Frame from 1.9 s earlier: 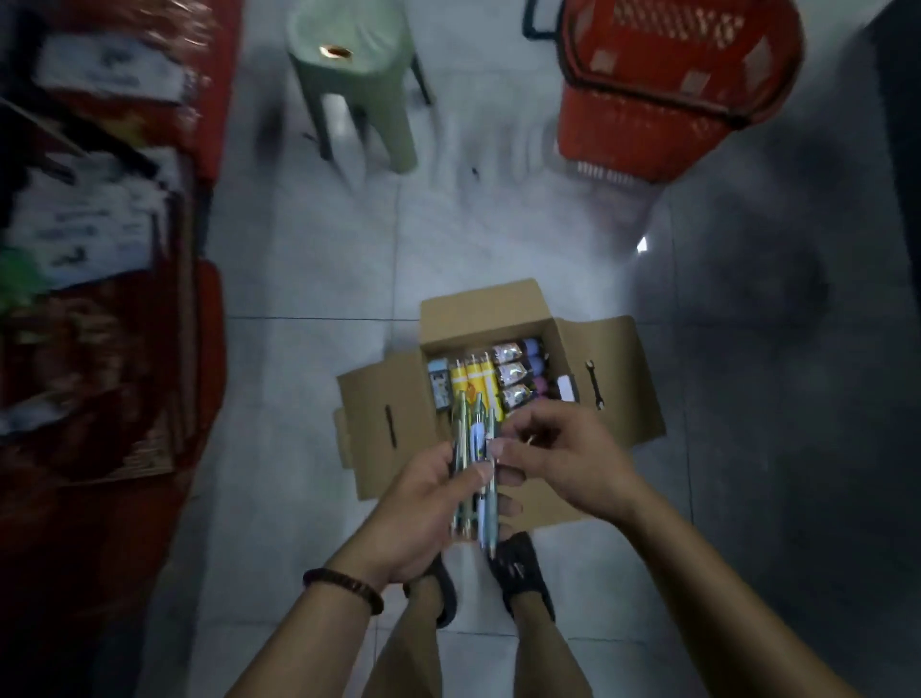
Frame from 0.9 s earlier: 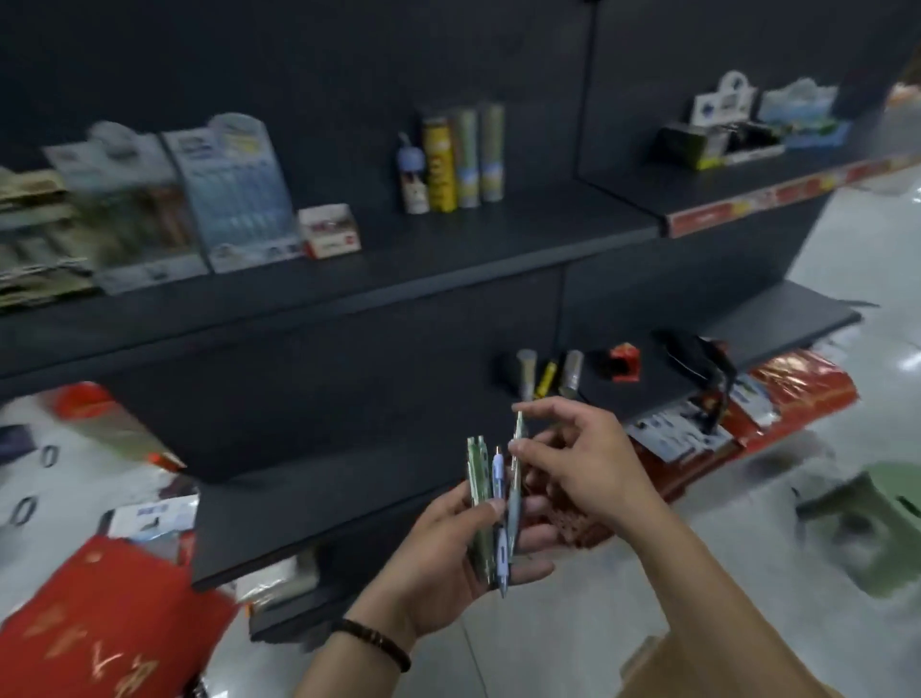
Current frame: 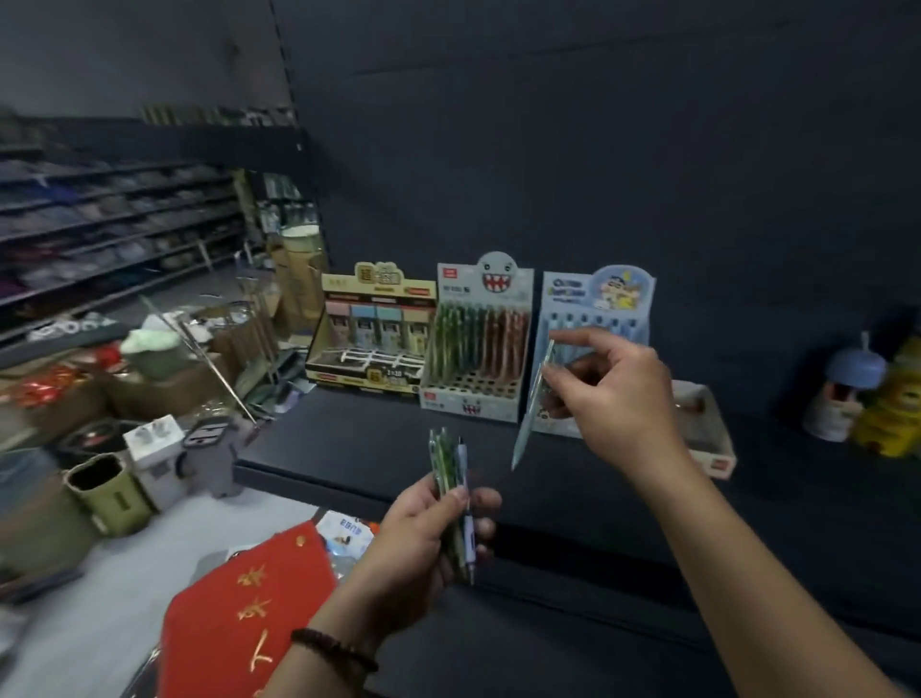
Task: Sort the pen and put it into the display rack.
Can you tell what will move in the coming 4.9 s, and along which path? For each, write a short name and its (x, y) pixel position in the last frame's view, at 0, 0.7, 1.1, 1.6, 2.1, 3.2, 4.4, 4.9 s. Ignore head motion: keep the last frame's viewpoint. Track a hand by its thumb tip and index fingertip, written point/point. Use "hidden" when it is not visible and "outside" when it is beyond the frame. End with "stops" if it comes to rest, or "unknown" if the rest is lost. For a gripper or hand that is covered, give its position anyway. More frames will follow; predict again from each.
bunch of green and blue pens: (452, 496) (399, 366) (399, 362) (402, 363) (485, 359) (510, 376) (395, 357) (416, 359)
teal pen: (532, 403) (468, 328) (461, 335) hidden hidden hidden hidden hidden
light blue pen: (466, 507) (420, 385) (427, 384) (435, 379) (583, 328) (605, 353) (612, 351) (612, 351)
teal pen: hidden hidden hidden hidden (496, 356) (524, 371) (453, 329) (450, 332)
olive green pen: hidden hidden hidden hidden hidden (515, 383) (409, 359) (430, 361)
teal pen: hidden hidden hidden hidden hidden (507, 378) (398, 365) (421, 362)
left hand: (466, 490)/(474, 485) (412, 371)/(423, 355) (410, 369)/(419, 350) (415, 371)/(432, 352) (492, 364)/(508, 357) (517, 387)/(522, 376) (408, 370)/(410, 376) (418, 375)/(429, 366)
right hand: (548, 366)/(547, 337) (475, 299)/(477, 287) (465, 315)/(465, 312) (412, 338)/(419, 330) (577, 290)/(592, 276) (592, 311)/(600, 303) (461, 305)/(464, 290) (459, 315)/(456, 301)

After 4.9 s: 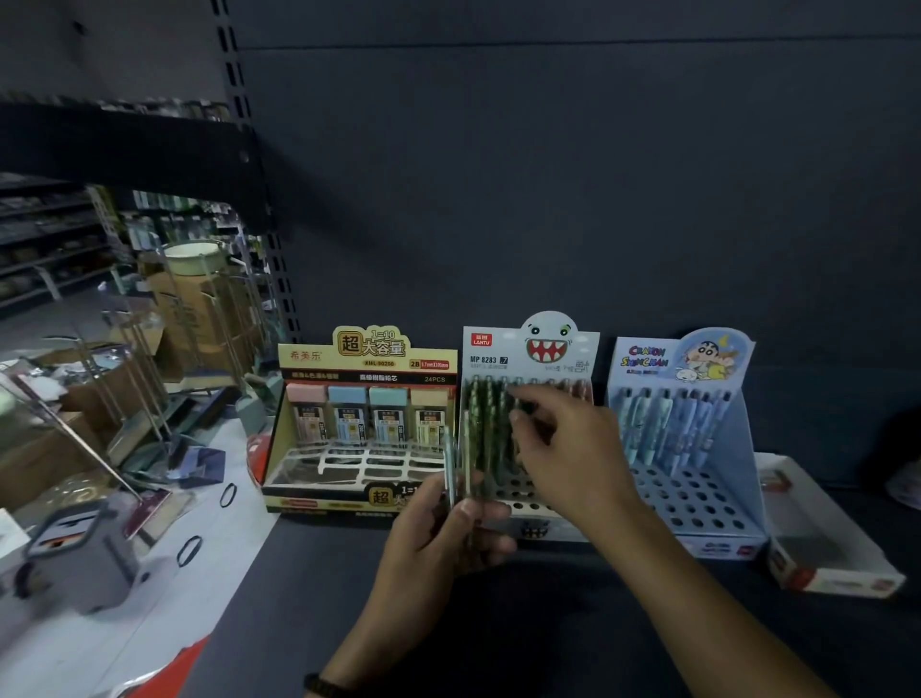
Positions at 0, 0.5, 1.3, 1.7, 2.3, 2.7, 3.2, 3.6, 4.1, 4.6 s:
bunch of green and blue pens: (458, 475) (484, 463) (428, 462) (441, 464) hidden hidden hidden hidden hidden hidden
olive green pen: (468, 468) (501, 449) (474, 450) (473, 448) (473, 448) (473, 448) (473, 448) (473, 448) hidden hidden
teal pen: (450, 468) (481, 460) (429, 457) (443, 458) (540, 421) (524, 434) (515, 442) (515, 442) hidden hidden
left hand: (466, 502)/(480, 484) (490, 497)/(510, 475) (429, 490)/(434, 502) (443, 493)/(452, 490) (511, 527)/(514, 497) (510, 555)/(519, 512) (518, 555)/(526, 519) outside unknown
right hand: (520, 407)/(509, 385) (505, 438)/(510, 404) (476, 421)/(473, 396) (479, 417)/(479, 391) (558, 384)/(570, 361) (527, 398)/(532, 387) (542, 435)/(547, 406) outside unknown

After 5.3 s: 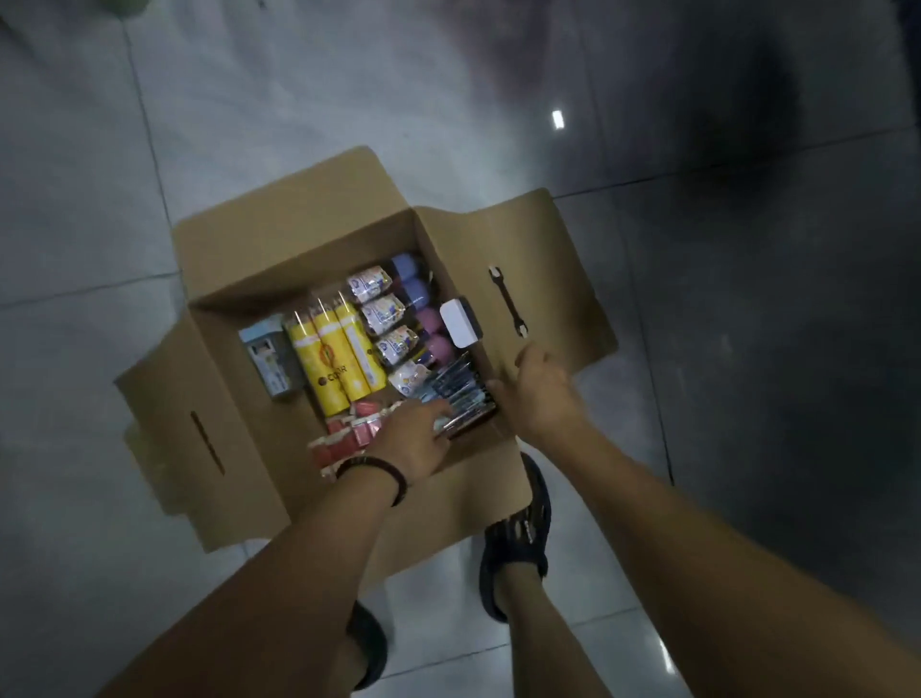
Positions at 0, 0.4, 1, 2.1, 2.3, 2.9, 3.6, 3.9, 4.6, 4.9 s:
left hand: (447, 442)/(452, 419) (459, 422)/(451, 394) (466, 417)/(470, 407) unknown

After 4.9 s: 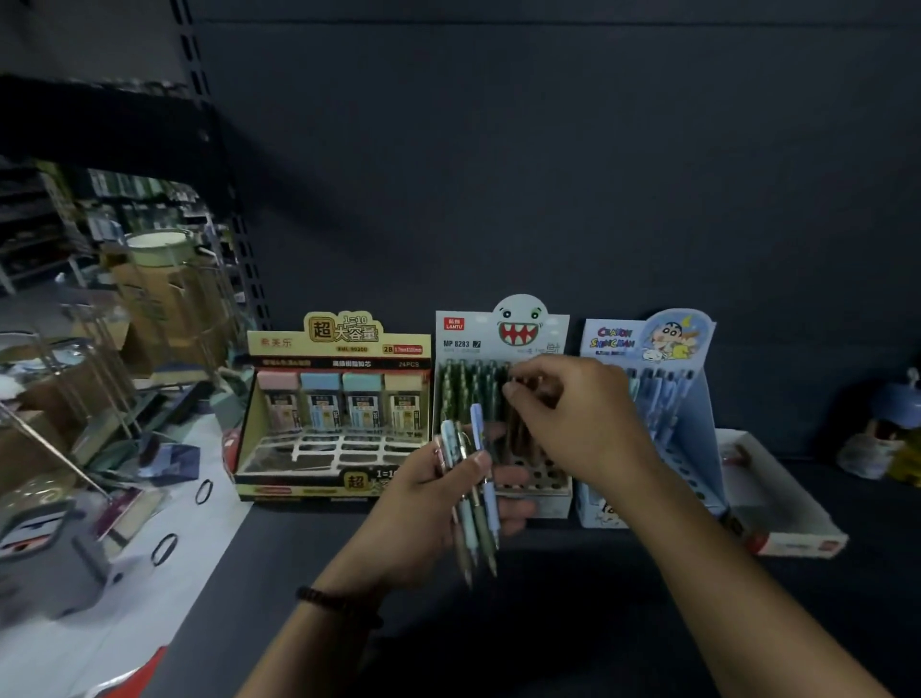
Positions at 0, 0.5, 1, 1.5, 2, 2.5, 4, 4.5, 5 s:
bunch of pastel pens: (469, 492) (562, 469) (600, 509) (601, 499) (596, 493) (447, 494) (535, 481) (575, 478) (570, 455)
light blue pen: (485, 472) (609, 429) (691, 403) (668, 412) hidden hidden hidden hidden hidden
olive green pen: (479, 511) (571, 483) (606, 513) (609, 499) (608, 486) (534, 412) (467, 433) stops
mint cartoon pen: (460, 489) (561, 464) (598, 498) (598, 488) (598, 480) (451, 459) (555, 446) (665, 393) (605, 407)
pink pen: (453, 515) (548, 485) (591, 522) (590, 515) (584, 509) (442, 519) (532, 485) (575, 478) (570, 455)
left hand: (481, 453)/(498, 433) (590, 443)/(605, 442) (632, 494)/(647, 471) (612, 474)/(630, 455) (618, 468)/(638, 459) (466, 464)/(481, 460) (560, 472)/(562, 425) (569, 467)/(597, 446) (566, 481)/(587, 436)
right hand: (508, 383)/(508, 372) (617, 388)/(625, 407) (708, 372)/(710, 344) (680, 397)/(671, 381) (606, 434)/(615, 427) (557, 368)/(567, 344) (564, 402)/(568, 366) (682, 362)/(685, 336) (614, 386)/(611, 367)

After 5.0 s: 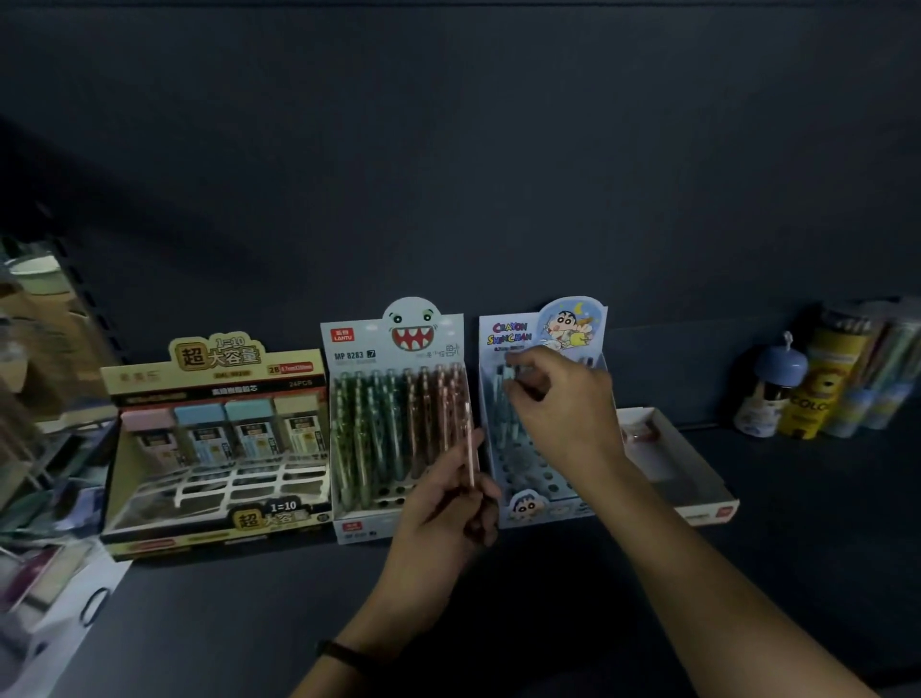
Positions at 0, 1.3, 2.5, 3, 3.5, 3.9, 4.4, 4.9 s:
pink pen: (471, 458) (461, 413) hidden hidden hidden hidden hidden hidden
left hand: (469, 485)/(486, 436) (448, 549)/(455, 501) outside unknown
right hand: (511, 380)/(507, 361) (467, 382)/(464, 352) outside unknown

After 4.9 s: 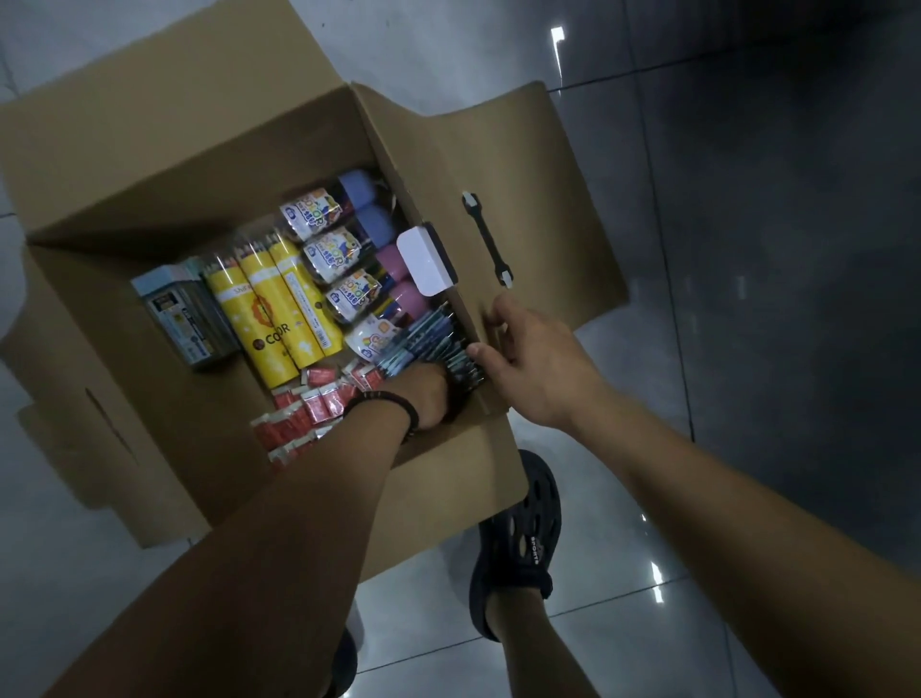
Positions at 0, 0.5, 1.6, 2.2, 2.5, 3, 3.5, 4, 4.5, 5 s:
bunch of blue and pink pens: (449, 386) (424, 401) hidden hidden hidden hidden hidden hidden hidden hidden

